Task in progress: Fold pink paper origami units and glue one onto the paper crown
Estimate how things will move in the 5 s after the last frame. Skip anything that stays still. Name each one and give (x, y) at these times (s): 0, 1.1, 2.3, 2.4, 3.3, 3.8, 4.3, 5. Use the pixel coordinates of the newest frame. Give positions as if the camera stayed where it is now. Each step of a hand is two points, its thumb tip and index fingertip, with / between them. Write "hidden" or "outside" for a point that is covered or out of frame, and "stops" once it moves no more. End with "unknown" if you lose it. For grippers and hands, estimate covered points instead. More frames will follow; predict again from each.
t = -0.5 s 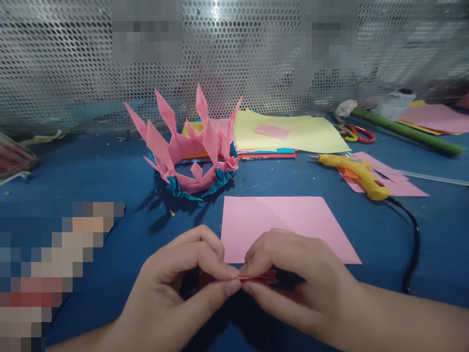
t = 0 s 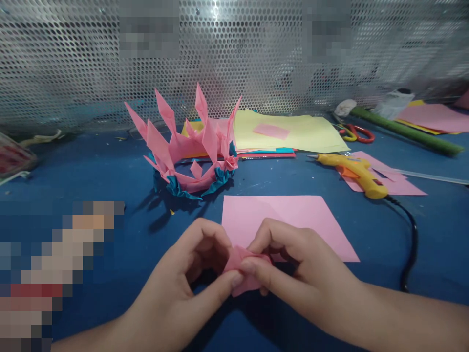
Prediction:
small folded pink origami paper: (244, 268) (236, 261) (238, 256) (238, 255) (236, 262) (236, 266) (237, 252) (237, 259)
left hand: (239, 269)/(230, 262) (233, 247)/(225, 254) (246, 266)/(249, 256) (246, 267)/(250, 252) (243, 279)/(257, 265) (240, 277)/(255, 254) (244, 261)/(233, 232) (238, 266)/(239, 256)
right hand: (238, 262)/(252, 271) (254, 277)/(234, 276) (230, 275)/(250, 272) (229, 274)/(253, 270) (239, 275)/(237, 237) (246, 275)/(218, 259) (239, 269)/(226, 235) (243, 268)/(255, 265)

